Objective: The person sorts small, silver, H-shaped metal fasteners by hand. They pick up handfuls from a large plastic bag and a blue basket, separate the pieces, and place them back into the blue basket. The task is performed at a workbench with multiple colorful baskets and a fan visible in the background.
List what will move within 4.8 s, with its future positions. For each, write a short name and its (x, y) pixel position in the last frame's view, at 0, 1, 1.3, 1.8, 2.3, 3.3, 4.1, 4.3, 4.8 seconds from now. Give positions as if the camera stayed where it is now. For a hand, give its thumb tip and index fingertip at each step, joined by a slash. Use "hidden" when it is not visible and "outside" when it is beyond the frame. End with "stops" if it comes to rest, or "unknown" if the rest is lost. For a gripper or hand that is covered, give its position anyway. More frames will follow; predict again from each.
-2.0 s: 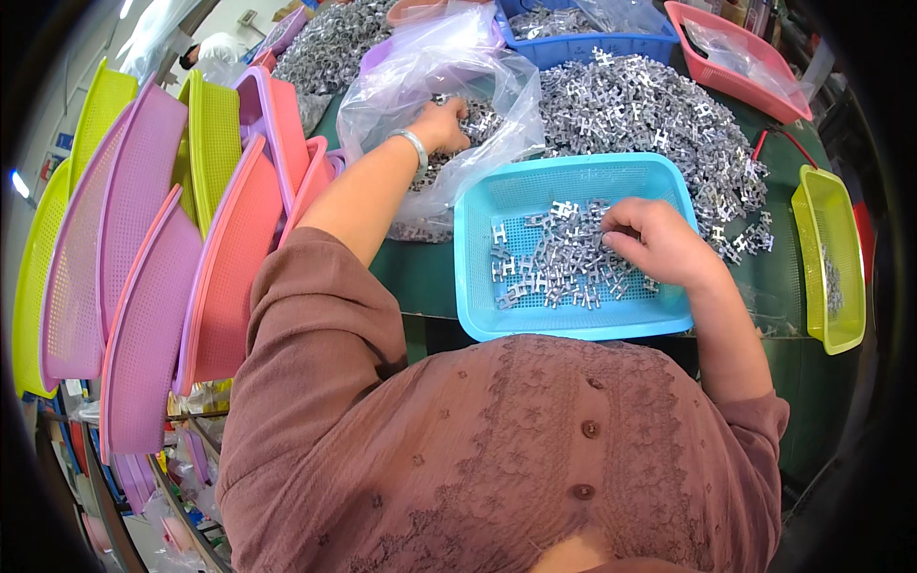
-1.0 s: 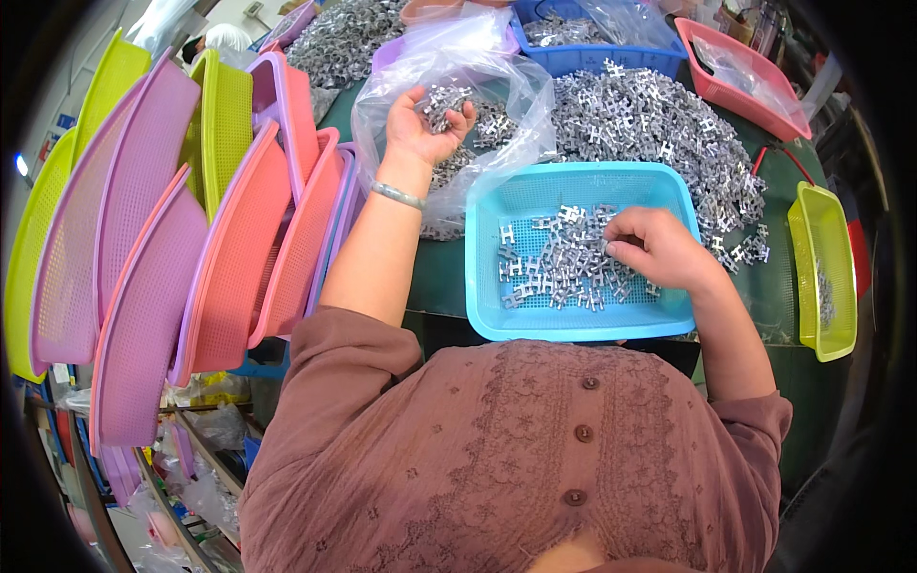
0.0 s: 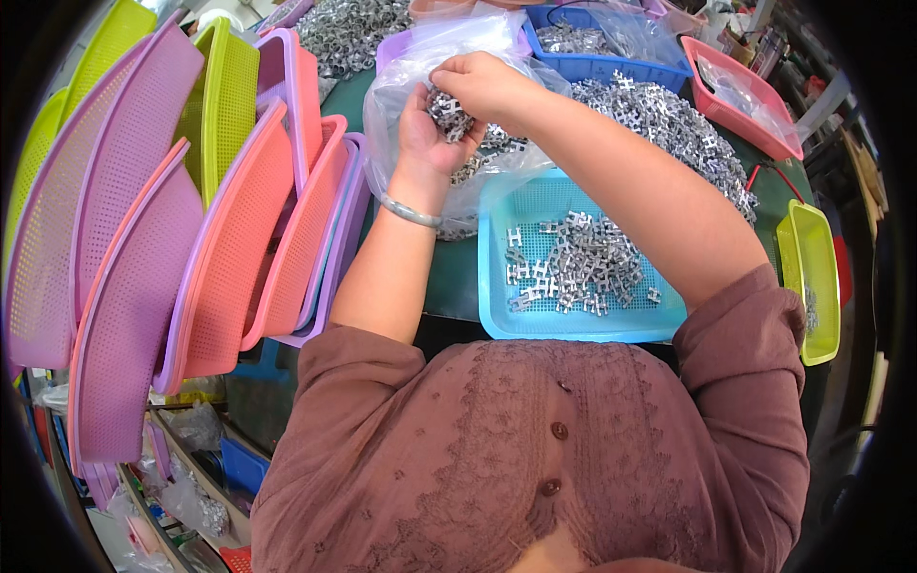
handful of silver H-shaped fasteners: (449, 115) (572, 211) (574, 221) (571, 226) (573, 229) (576, 246) (575, 229) (578, 231) (576, 237)
left hand: (419, 89)/(456, 78) (550, 161)/(587, 166) (553, 172)/(586, 177) (554, 183)/(589, 187) (561, 186)/(588, 189) (566, 189)/(594, 199) (558, 183)/(592, 191) (561, 185)/(597, 193) (567, 188)/(595, 198)
right hand: (431, 78)/(433, 85) (626, 219)/(619, 180) (623, 246)/(625, 231) (619, 240)/(620, 230) (603, 239)/(605, 232) (599, 232)/(593, 216) (656, 252)/(655, 235) (638, 242)/(637, 228) (598, 229)/(605, 228)

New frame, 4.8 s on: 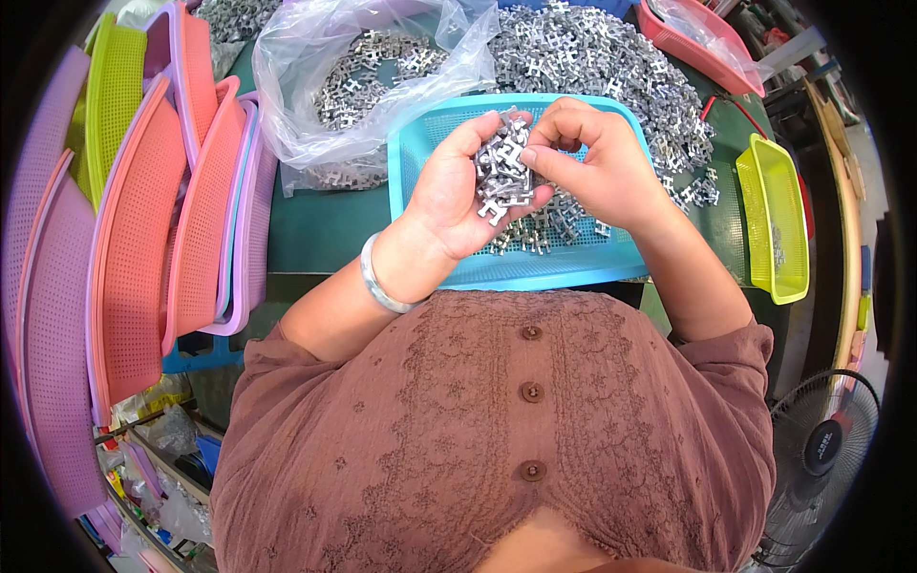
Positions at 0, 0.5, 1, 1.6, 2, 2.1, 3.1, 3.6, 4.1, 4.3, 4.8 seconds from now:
handful of silver H-shaped fasteners: (504, 169) (502, 172) (512, 180) (513, 180) (514, 179) (514, 179) (512, 176) (512, 179) stops
silver H-shaped fastener: hidden hidden (516, 127) (540, 113) (554, 111) (555, 112) hidden hidden hidden hidden hidden
left hand: (489, 115)/(524, 123) (492, 117)/(526, 124) (500, 129)/(544, 142) (503, 132)/(543, 128) (504, 130)/(544, 126) (504, 130)/(547, 126) (501, 128)/(543, 123) (504, 130)/(546, 124) (509, 134)/(555, 143) (507, 133)/(555, 142) (511, 131)/(547, 137)
right hand: (530, 158)/(538, 156) (530, 157)/(539, 157) (529, 116)/(527, 120) (555, 102)/(547, 103) (571, 102)/(564, 105) (570, 101)/(566, 106) (564, 166)/(566, 152) (590, 134)/(589, 125) (558, 131)/(557, 133) (555, 139)/(555, 138) (569, 122)/(565, 128)

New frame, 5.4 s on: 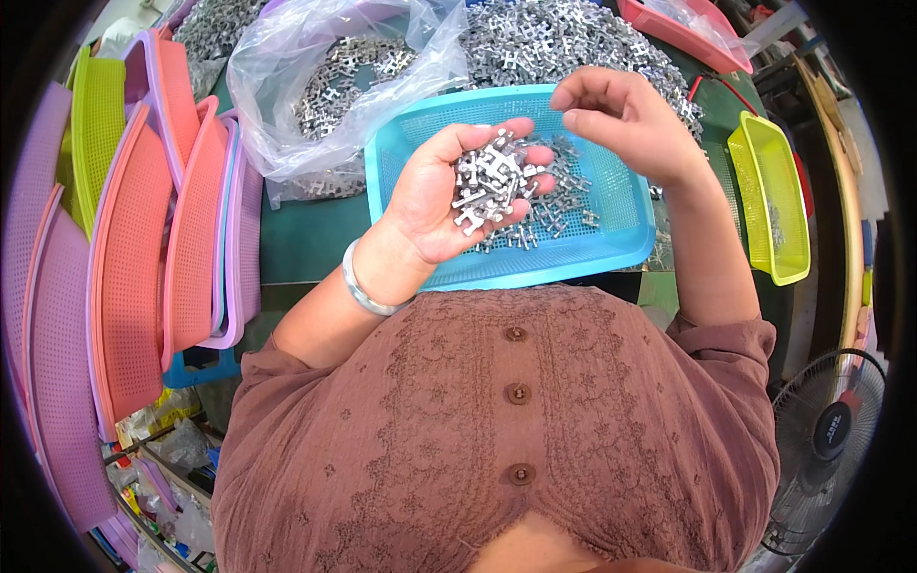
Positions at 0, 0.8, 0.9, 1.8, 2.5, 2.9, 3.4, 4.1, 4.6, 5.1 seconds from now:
left hand: (480, 130)/(530, 129) (483, 131)/(540, 147) (479, 130)/(537, 147) (473, 123)/(527, 142) (470, 118)/(531, 138) (467, 114)/(532, 138) (465, 120)/(529, 136) (472, 118)/(537, 146) (466, 109)/(550, 151) (468, 109)/(546, 145)
right hand: (567, 121)/(562, 117) (559, 114)/(548, 103) (537, 145)/(527, 137) (510, 153)/(520, 155) (553, 130)/(535, 103) (520, 164)/(507, 145) (550, 135)/(542, 116) (526, 118)/(523, 127) (537, 127)/(526, 116) (523, 130)/(521, 124)

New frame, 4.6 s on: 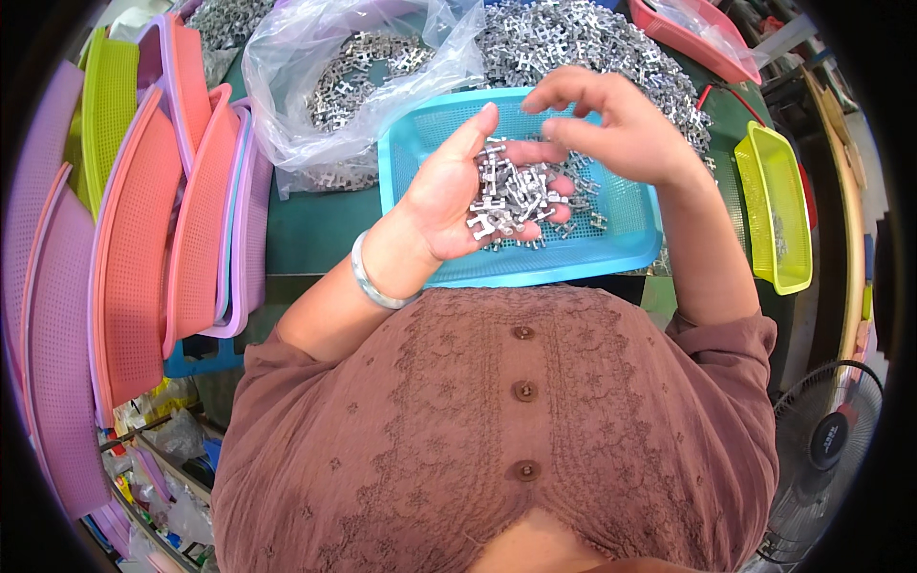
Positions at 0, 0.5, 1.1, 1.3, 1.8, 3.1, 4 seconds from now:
handful of silver H-shaped fasteners: (510, 193) (511, 194) (509, 193) (509, 192) (511, 202) (461, 157) (464, 156)
silver H-shaped fastener: hidden (513, 132) (552, 131) hidden hidden hidden hidden
left hand: (481, 107)/(563, 152) (484, 107)/(559, 146) (495, 117)/(555, 143) (486, 108)/(557, 148) (470, 96)/(563, 142) (424, 98)/(486, 108) (432, 112)/(478, 113)
right hand: (551, 128)/(541, 117) (538, 130)/(536, 124) (591, 146)/(578, 123) (595, 133)/(581, 108) (519, 162)/(508, 153) (572, 126)/(567, 131) (481, 132)/(477, 133)

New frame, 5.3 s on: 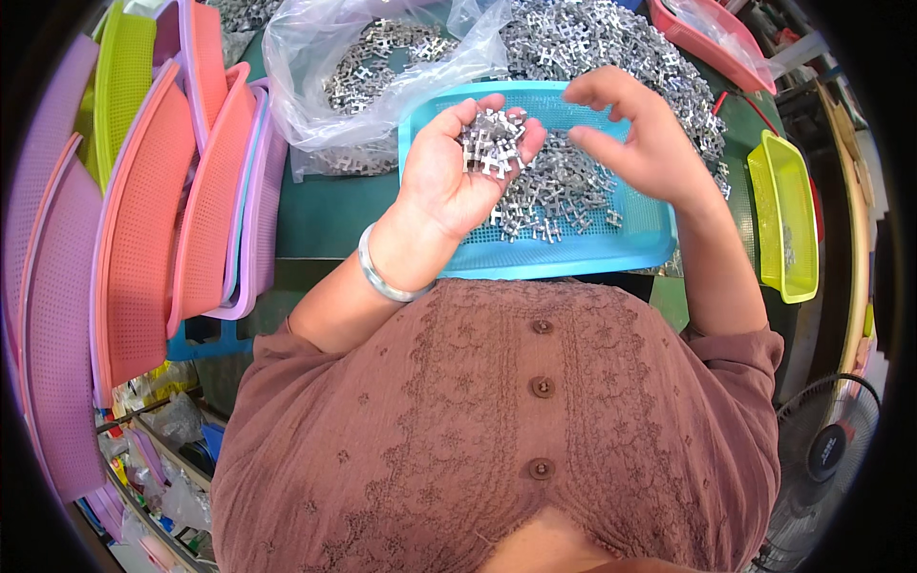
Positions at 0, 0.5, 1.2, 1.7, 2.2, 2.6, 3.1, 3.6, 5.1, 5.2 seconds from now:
handful of silver H-shaped fasteners: (491, 142) (496, 140) (494, 135) (491, 128) (493, 135) (501, 130) (499, 124) (491, 128) (481, 160) (481, 161)
silver H-shaped fastener: hidden hidden hidden hidden hidden (521, 166) (569, 174) (590, 166) (553, 165) (555, 163)
left hand: (470, 102)/(498, 103) (473, 106)/(506, 103) (471, 97)/(501, 94) (467, 97)/(500, 89) (478, 99)/(509, 94) (474, 96)/(511, 87) (470, 97)/(505, 87) (463, 97)/(502, 88) (466, 128)/(494, 129) (469, 130)/(496, 131)
right hand: (575, 134)/(575, 120) (553, 131)/(550, 133) (528, 185)/(525, 163) (572, 199)/(565, 178) (526, 164)/(526, 144) (564, 198)/(554, 178) (603, 212)/(597, 187) (618, 200)/(616, 180) (570, 175)/(565, 160) (570, 172)/(565, 157)

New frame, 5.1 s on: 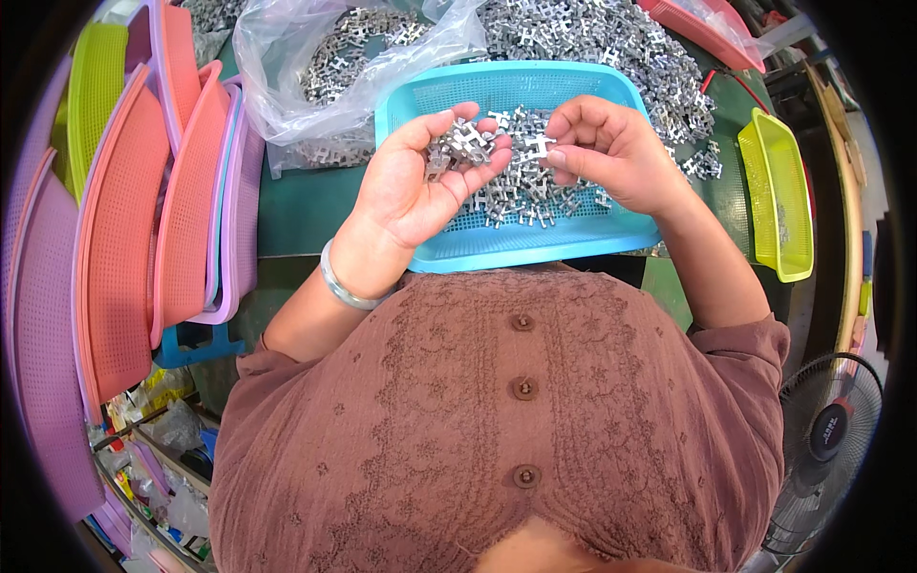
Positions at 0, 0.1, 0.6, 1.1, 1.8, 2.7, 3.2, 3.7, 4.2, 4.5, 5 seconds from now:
handful of silver H-shaped fasteners: (461, 145) (462, 145) (465, 150) (464, 150) hidden (468, 145) (470, 143) (467, 144) (464, 142) (470, 142) (480, 150)
silver H-shaped fastener: (537, 146) (539, 144) (546, 125) (553, 116) (570, 107) hidden hidden hidden hidden hidden hidden
right hand: (556, 155)/(550, 140) (555, 153)/(550, 138) (561, 140)/(562, 122) (567, 128)/(566, 112) (585, 114)/(579, 100) (519, 154)/(509, 127) (506, 167)/(498, 121) (506, 147)/(507, 133) (507, 153)/(508, 144) (532, 141)/(525, 130) (528, 120)/(520, 122)

